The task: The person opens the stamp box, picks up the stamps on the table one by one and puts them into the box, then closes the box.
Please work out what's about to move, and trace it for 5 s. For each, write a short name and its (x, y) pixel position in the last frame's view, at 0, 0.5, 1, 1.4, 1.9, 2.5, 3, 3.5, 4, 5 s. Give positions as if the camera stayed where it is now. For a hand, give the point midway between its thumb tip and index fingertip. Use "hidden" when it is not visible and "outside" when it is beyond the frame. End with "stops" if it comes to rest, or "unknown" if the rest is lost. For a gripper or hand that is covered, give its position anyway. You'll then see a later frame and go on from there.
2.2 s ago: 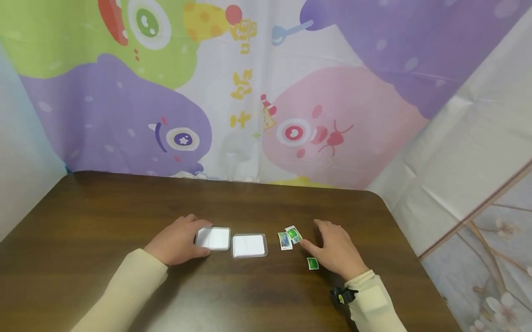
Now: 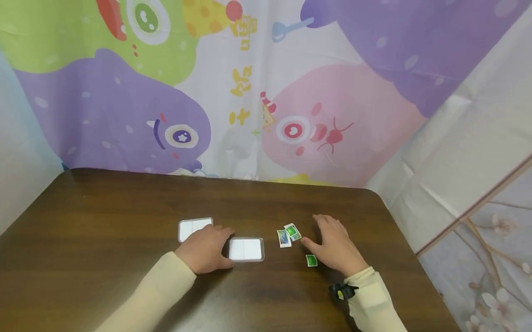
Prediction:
clear plastic box lid: (246, 249) (247, 252) (248, 252) (249, 252) (249, 252) (250, 250) (259, 237) (262, 235) (263, 234) (273, 228)
right hand: (302, 224) (258, 243) (255, 246) (255, 249) (255, 248) (256, 244) (264, 234) (266, 234) (267, 232) (276, 227)

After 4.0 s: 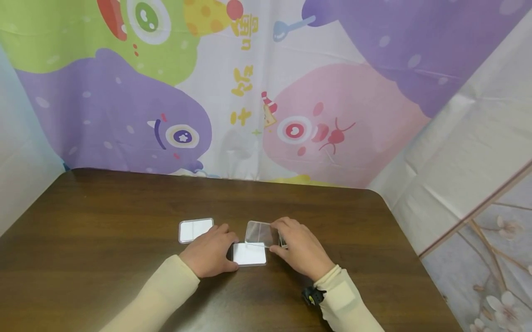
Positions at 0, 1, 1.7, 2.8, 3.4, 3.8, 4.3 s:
clear plastic box lid: (263, 235) (274, 229) (304, 220) (320, 226) stops
right hand: (268, 233) (277, 228) (304, 223) (320, 227) stops

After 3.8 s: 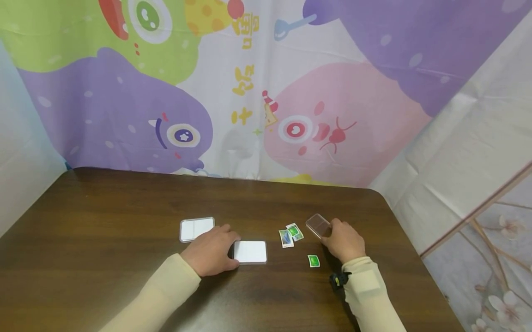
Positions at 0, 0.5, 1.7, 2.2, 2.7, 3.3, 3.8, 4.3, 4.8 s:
small green stamp: (313, 261) (313, 261) (313, 260) (309, 252) (309, 253) (308, 252) (307, 251) (307, 250) (308, 245)
right hand: (321, 231) (320, 229) (308, 253) (304, 246) (303, 246) (302, 246) (303, 247) (303, 245) (300, 242)

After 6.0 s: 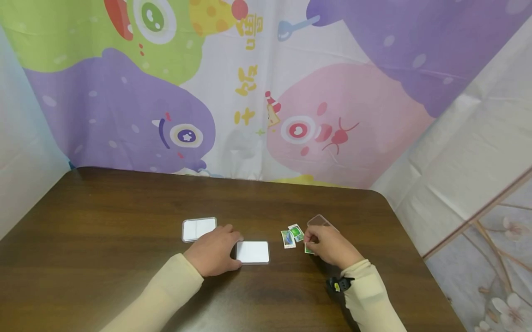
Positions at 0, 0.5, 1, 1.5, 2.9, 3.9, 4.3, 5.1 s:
clear plastic box lid: (199, 230) (199, 230) (199, 230) (199, 230) (201, 228) (223, 222) (246, 222) (251, 224)
left hand: (239, 249) (239, 249) (238, 249) (239, 249) (200, 227) (221, 221) (242, 221) (249, 220)

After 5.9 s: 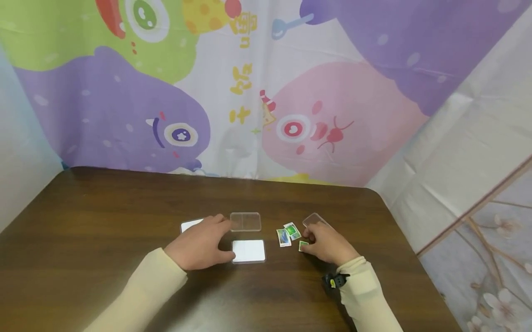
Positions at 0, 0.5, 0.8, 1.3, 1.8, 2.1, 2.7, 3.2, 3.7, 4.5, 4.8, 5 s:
left hand: (234, 235) (232, 248) stops

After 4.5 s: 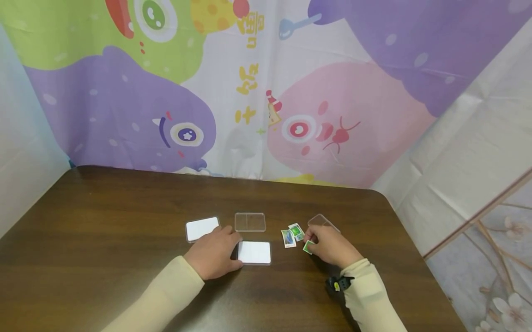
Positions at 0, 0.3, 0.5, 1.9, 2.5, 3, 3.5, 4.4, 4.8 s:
small green stamp: (308, 247) (311, 245) (311, 244) (310, 243) (303, 241) (280, 237) (276, 238) (273, 240) (264, 243)
right hand: (303, 240) (302, 241) (302, 242) (303, 237) (299, 234) (276, 229) (272, 231) (270, 233) (259, 240)

